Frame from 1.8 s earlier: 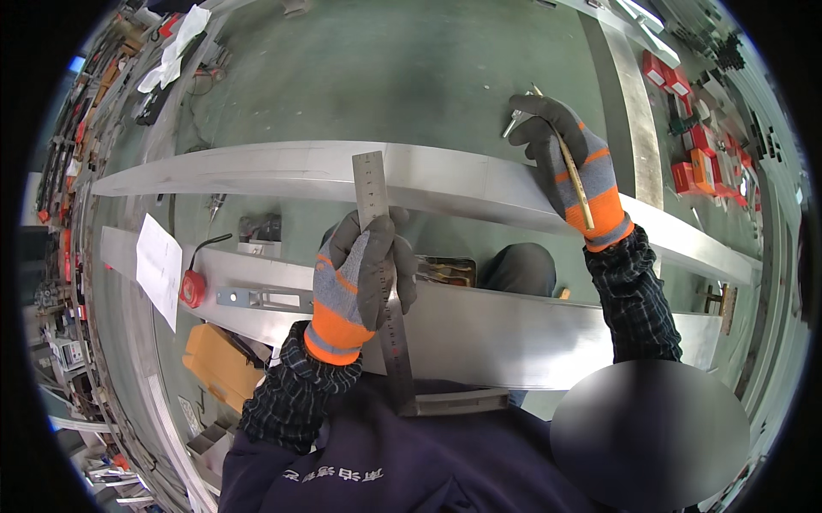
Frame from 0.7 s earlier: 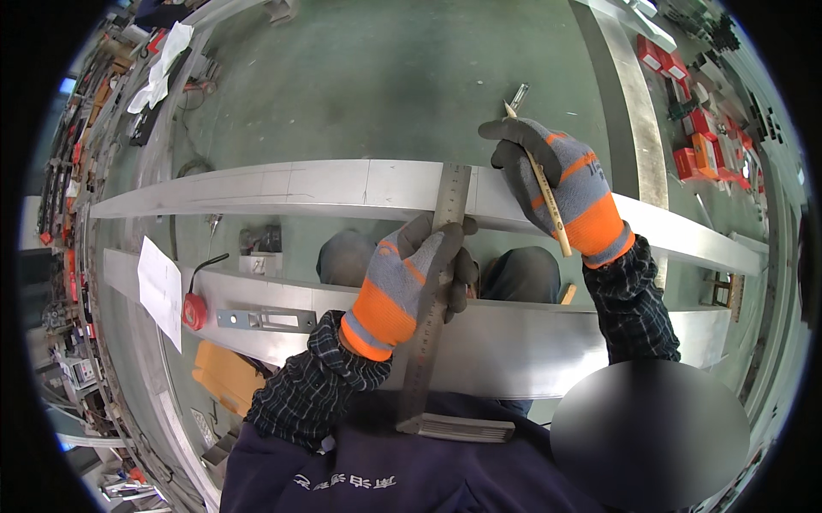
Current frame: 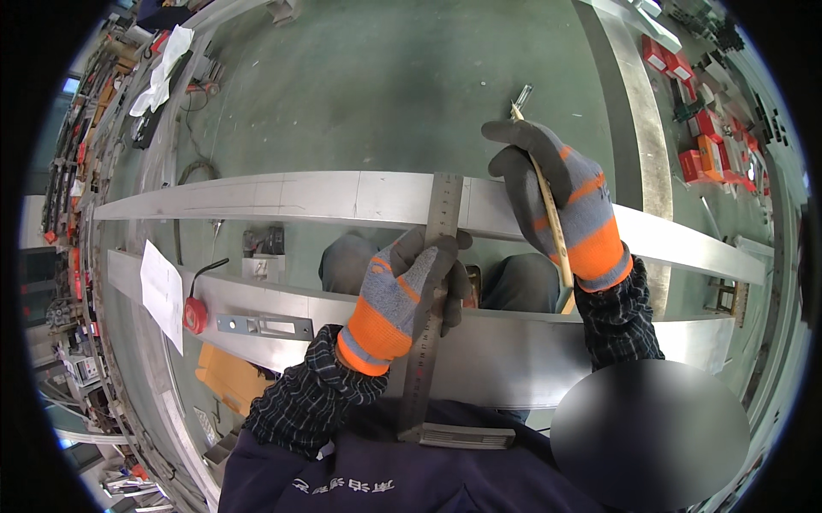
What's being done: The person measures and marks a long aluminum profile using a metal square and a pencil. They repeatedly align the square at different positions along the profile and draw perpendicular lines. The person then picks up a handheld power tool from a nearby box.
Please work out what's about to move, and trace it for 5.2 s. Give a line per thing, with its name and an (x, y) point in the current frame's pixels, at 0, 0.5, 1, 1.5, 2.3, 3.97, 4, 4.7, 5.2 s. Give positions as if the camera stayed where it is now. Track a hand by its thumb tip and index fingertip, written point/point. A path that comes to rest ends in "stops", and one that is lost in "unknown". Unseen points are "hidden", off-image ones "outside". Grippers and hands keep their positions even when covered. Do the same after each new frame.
steel try square: (430, 305) (432, 305) (438, 304) (373, 328) (215, 336) (413, 290) (421, 285) (427, 271) (409, 265)
wooden pencil: (548, 198) (555, 203) (556, 201) (577, 184) (570, 162) (533, 142) (525, 141) (526, 137) (532, 207)
left hand: (449, 239)/(470, 244) (453, 246)/(470, 246) (454, 248)/(476, 248) (351, 262)/(386, 247) (149, 306)/(159, 293) (426, 223)/(435, 225) (430, 221)/(440, 222) (433, 243)/(446, 255) (414, 237)/(432, 251)
right hand: (511, 176)/(502, 141) (511, 178)/(496, 145) (512, 174)/(498, 141) (524, 167)/(507, 133) (536, 140)/(520, 123) (484, 135)/(464, 133) (482, 142)/(462, 137) (454, 139)/(441, 143) (516, 219)/(484, 199)

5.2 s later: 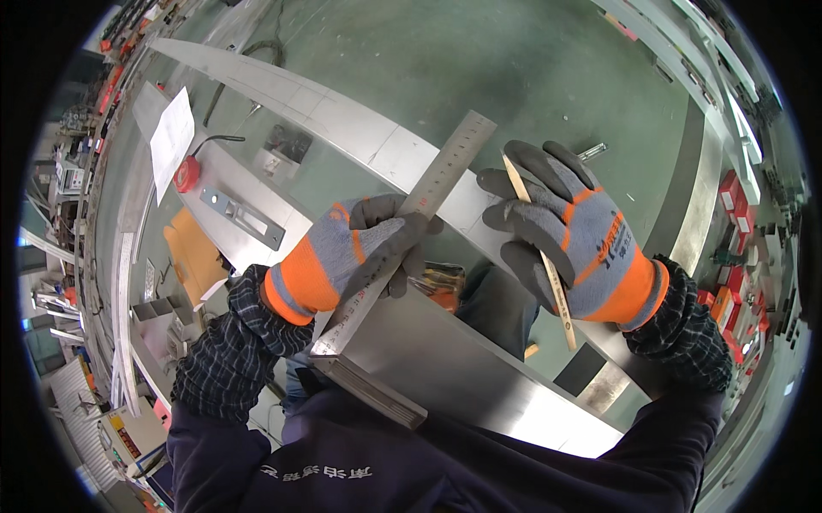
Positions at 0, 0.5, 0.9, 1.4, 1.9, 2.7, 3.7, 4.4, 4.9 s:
steel try square: (399, 235) (429, 245) (427, 245) (438, 233) (447, 226) stops
wooden pencil: (545, 251) (589, 221) (566, 222) (571, 217) (574, 218) (572, 216) (563, 215) (564, 215) (571, 216)
left hand: (419, 213)/(429, 235) (448, 235)/(451, 256) (441, 229)/(444, 249) (446, 228)/(447, 253) (447, 228)/(447, 257) (444, 230)/(447, 256) (441, 232)/(441, 252) (439, 230)/(440, 254) (443, 230)/(447, 252)
right hand: (524, 254)/(505, 217) (540, 195)/(534, 172) (520, 208)/(507, 171) (527, 206)/(514, 162) (528, 201)/(517, 157) (524, 201)/(519, 158) (530, 199)/(511, 155) (530, 203)/(509, 159) (523, 199)/(513, 154)

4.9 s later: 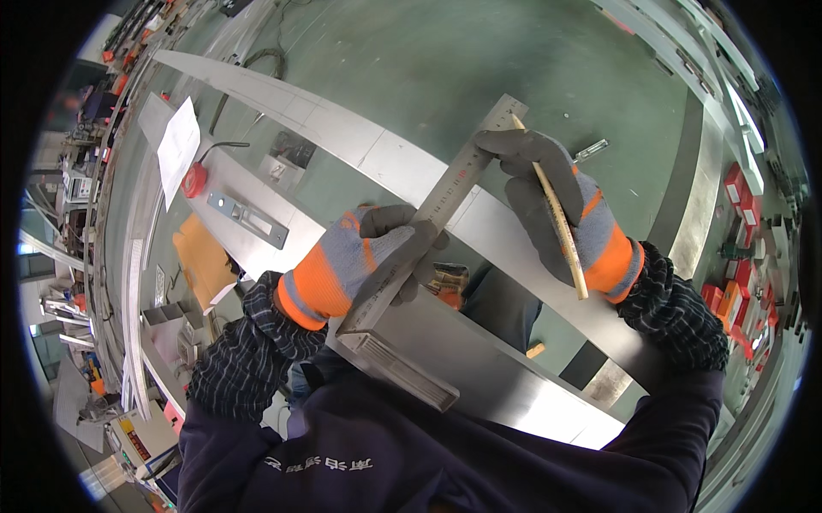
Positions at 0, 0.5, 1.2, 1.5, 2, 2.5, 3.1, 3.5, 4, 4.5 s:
wooden pencil: (557, 206) (560, 205) (556, 278) (543, 282) (552, 275) (552, 274) (553, 273) (549, 274) (553, 272) (555, 264)
right hand: (509, 192)/(496, 149) (527, 185)/(494, 148) (506, 275)/(486, 252) (497, 283)/(480, 256) (506, 279)/(493, 254) (506, 270)/(494, 248) (507, 278)/(492, 253) (506, 274)/(491, 252) (509, 266)/(494, 251) (511, 251)/(502, 239)

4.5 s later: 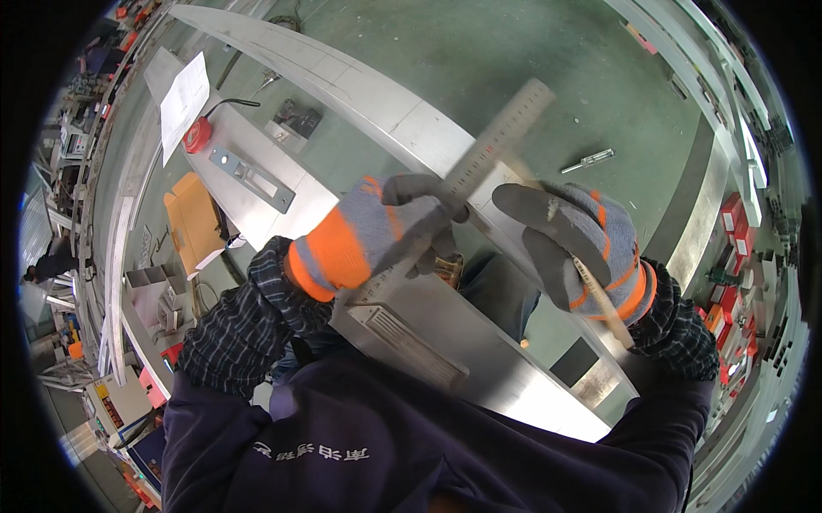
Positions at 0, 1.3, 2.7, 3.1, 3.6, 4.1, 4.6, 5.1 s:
steel try square: (448, 198) (458, 205) (474, 195) (467, 190) (449, 187) (451, 189) stops
wooden pencil: (575, 255) (591, 245) (603, 271) (592, 234) (552, 233) (586, 228) (577, 249) (568, 256)
left hand: (445, 196)/(456, 213) (463, 208)/(471, 222) (474, 208)/(479, 213) (463, 205)/(468, 202) (455, 185)/(461, 208) (458, 190)/(464, 205) (464, 199)/(467, 209) (466, 186)/(466, 212)
right hand: (532, 238)/(529, 224) (538, 222)/(532, 201) (553, 225)/(540, 220) (545, 220)/(527, 188) (529, 220)/(502, 190) (546, 216)/(536, 203) (535, 231)/(527, 216) (531, 242)/(524, 231)

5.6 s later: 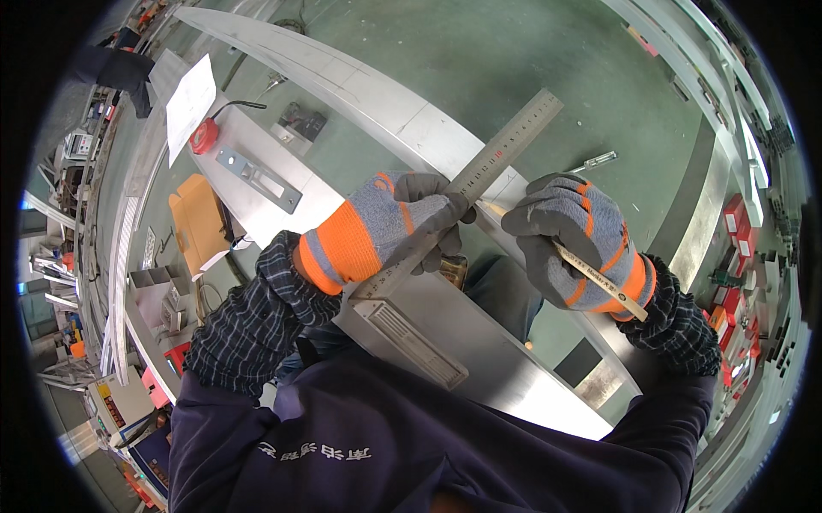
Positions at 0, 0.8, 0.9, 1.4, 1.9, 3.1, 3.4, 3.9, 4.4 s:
steel try square: (455, 199) (455, 198) (455, 198) (455, 197) (456, 196) (459, 195) (458, 196) (434, 180) (360, 148)
wooden pencil: (568, 255) (571, 256) (571, 256) (572, 256) (572, 256) (576, 255) (574, 253) (587, 269) (525, 212)
left hand: (463, 206)/(469, 216) (461, 195)/(467, 216) (461, 198)/(466, 216) (462, 196)/(467, 216) (464, 196)/(465, 215) (464, 196)/(467, 215) (463, 198)/(466, 215) (435, 185)/(443, 202) (360, 145)/(377, 168)
right hand: (532, 240)/(523, 231) (533, 239)/(521, 227) (535, 239)/(521, 227) (534, 240)/(521, 226) (537, 233)/(525, 229) (538, 236)/(529, 230) (540, 230)/(531, 230) (560, 242)/(546, 246) (511, 214)/(468, 167)

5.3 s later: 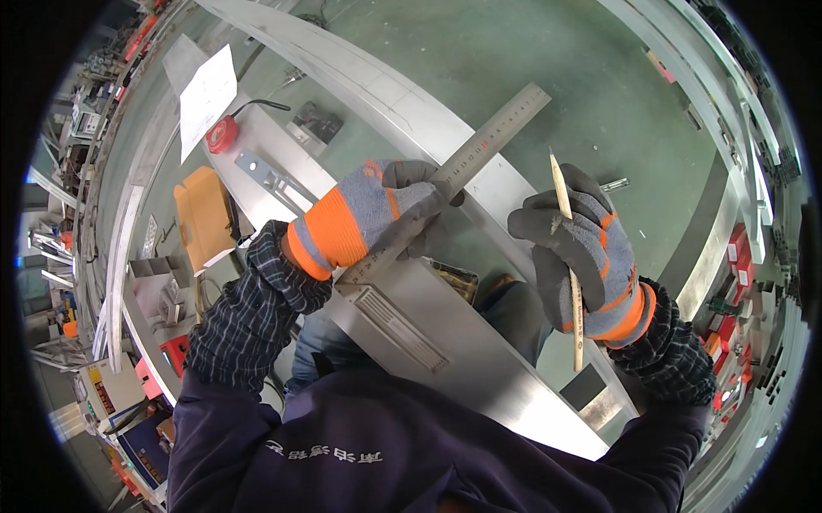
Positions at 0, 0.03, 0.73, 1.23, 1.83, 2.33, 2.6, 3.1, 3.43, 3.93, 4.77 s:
steel try square: (442, 187) (442, 187) (445, 186) (446, 186) (448, 188) (443, 190) (443, 190) (445, 190) (441, 191) (378, 203) (482, 181)
wooden pencil: (573, 259) (573, 259) (584, 258) (561, 236) (569, 228) (569, 230) (567, 232) (568, 231) (574, 229) (674, 307) (577, 308)
left hand: (455, 189)/(454, 203) (455, 190)/(453, 202) (453, 184)/(454, 205) (453, 184)/(456, 204) (459, 190)/(463, 207) (456, 192)/(457, 213) (454, 195)/(457, 211) (454, 194)/(457, 213) (450, 189)/(451, 212) (345, 224)/(374, 206) (428, 164)/(466, 139)
right hand: (540, 243)/(538, 237) (541, 242)/(539, 236) (564, 234)/(532, 226) (542, 235)/(525, 192) (545, 214)/(524, 191) (540, 211)/(529, 195) (540, 213)/(533, 199) (539, 211)/(531, 191) (547, 211)/(533, 196) (640, 272)/(678, 249) (558, 308)/(555, 276)

